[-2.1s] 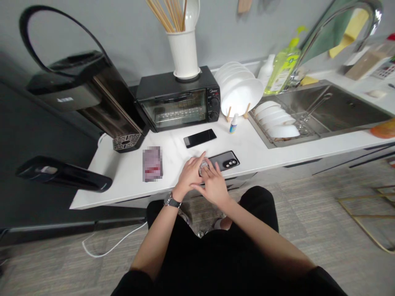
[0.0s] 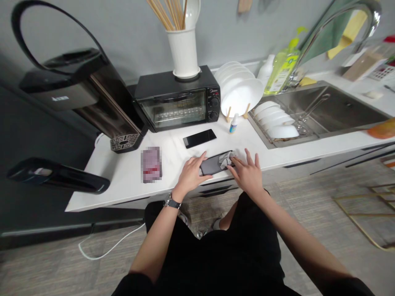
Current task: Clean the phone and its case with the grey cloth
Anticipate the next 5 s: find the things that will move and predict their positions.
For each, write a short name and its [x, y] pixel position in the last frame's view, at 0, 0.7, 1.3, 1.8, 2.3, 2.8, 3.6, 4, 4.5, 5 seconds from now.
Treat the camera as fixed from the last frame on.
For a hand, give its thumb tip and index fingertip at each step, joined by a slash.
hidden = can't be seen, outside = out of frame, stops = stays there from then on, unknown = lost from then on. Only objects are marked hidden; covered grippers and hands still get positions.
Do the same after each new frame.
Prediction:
grey cloth: [230, 159] [218, 160] [215, 162] [226, 158] [232, 159] [225, 163] [209, 163] [228, 158] [229, 158] [225, 161]
right hand: [224, 169]/[227, 158] [211, 169]/[215, 160] [207, 173]/[214, 160] [219, 170]/[224, 159] [229, 171]/[230, 161] [225, 175]/[225, 164] [205, 173]/[211, 159] [224, 168]/[228, 157] [223, 169]/[225, 157] [223, 172]/[224, 161]

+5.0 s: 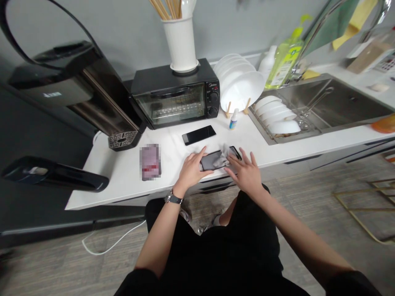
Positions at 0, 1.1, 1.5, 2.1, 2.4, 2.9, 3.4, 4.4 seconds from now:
grey cloth: [225, 158] [220, 153] [216, 154] [221, 151] [217, 154] [214, 152] [208, 165] [204, 166]
right hand: [223, 169]/[223, 158] [211, 167]/[219, 153] [213, 166]/[217, 153] [215, 167]/[218, 154] [213, 169]/[217, 155] [206, 166]/[210, 155] [214, 170]/[214, 157] [207, 173]/[208, 160]

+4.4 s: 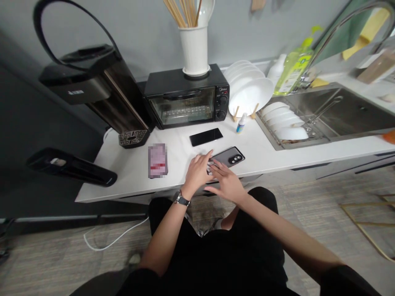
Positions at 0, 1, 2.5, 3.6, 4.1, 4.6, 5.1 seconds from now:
dark grey phone with case: [226, 159] [224, 158] [226, 158] [227, 158] [222, 155] [219, 157] [214, 160]
grey cloth: [211, 167] [225, 154] [221, 155] [224, 157] [222, 154] [223, 153] [215, 155]
left hand: [217, 171]/[214, 150] [219, 173]/[214, 150] [218, 172]/[213, 149] [217, 170]/[211, 151] [213, 162]/[214, 157] [213, 162]/[214, 161] [210, 163]/[212, 162]
right hand: [214, 173]/[215, 161] [219, 169]/[220, 158] [220, 167]/[220, 157] [227, 164]/[223, 162] [230, 153]/[223, 148] [229, 152]/[225, 150] [222, 154]/[220, 153]

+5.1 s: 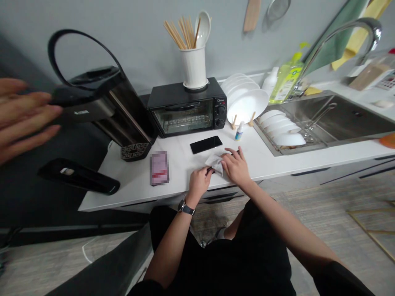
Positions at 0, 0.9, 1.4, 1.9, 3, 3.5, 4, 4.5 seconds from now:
dark grey phone with case: [215, 167] [226, 160] stops
grey cloth: [215, 163] [208, 170] [207, 170] [207, 170] [211, 171] [211, 172] [217, 168] [221, 167]
left hand: [210, 171]/[212, 169] [209, 172]/[210, 174] [207, 173]/[209, 177] [208, 172]/[209, 177] [208, 171]/[209, 174] stops
right hand: [222, 161]/[220, 160] [205, 176]/[204, 164] [203, 181]/[206, 164] [204, 183]/[206, 162] [205, 182]/[206, 163] [205, 183]/[207, 164] [211, 181]/[212, 162] [213, 179]/[215, 160]

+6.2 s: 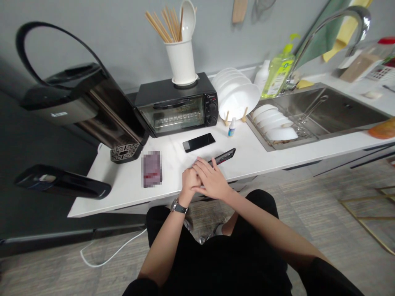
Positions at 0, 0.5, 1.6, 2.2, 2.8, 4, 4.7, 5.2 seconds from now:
dark grey phone with case: [218, 160] [218, 159] [215, 160] [218, 159] [215, 159] [211, 161] stops
grey cloth: [203, 169] [199, 171] [222, 153] [201, 169] [223, 153] [206, 153] [213, 146] [207, 151]
left hand: [200, 171]/[201, 173] [200, 171]/[202, 172] [204, 166]/[205, 168] [201, 169]/[202, 173] [208, 162]/[207, 168] [210, 156]/[208, 167] stops
right hand: [194, 185]/[195, 165] [196, 184]/[196, 164] [209, 164]/[216, 153] [197, 179]/[198, 162] [225, 155]/[219, 148] [212, 154]/[200, 145] [213, 151]/[203, 142] [208, 154]/[197, 145]

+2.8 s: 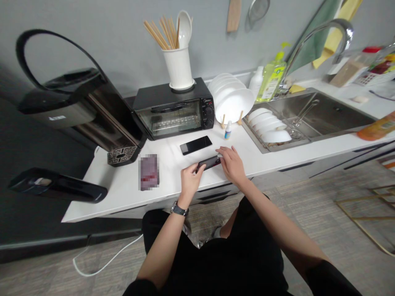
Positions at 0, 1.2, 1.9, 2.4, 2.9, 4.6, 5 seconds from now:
grey cloth: [220, 155] [203, 155] [210, 148] [205, 153] [198, 160] [200, 159] [197, 164]
left hand: [206, 164]/[205, 170] [208, 158]/[206, 169] stops
right hand: [222, 157]/[216, 150] [209, 156]/[198, 147] [210, 153]/[201, 145] [205, 156]/[194, 147] [204, 159]/[191, 152] stops

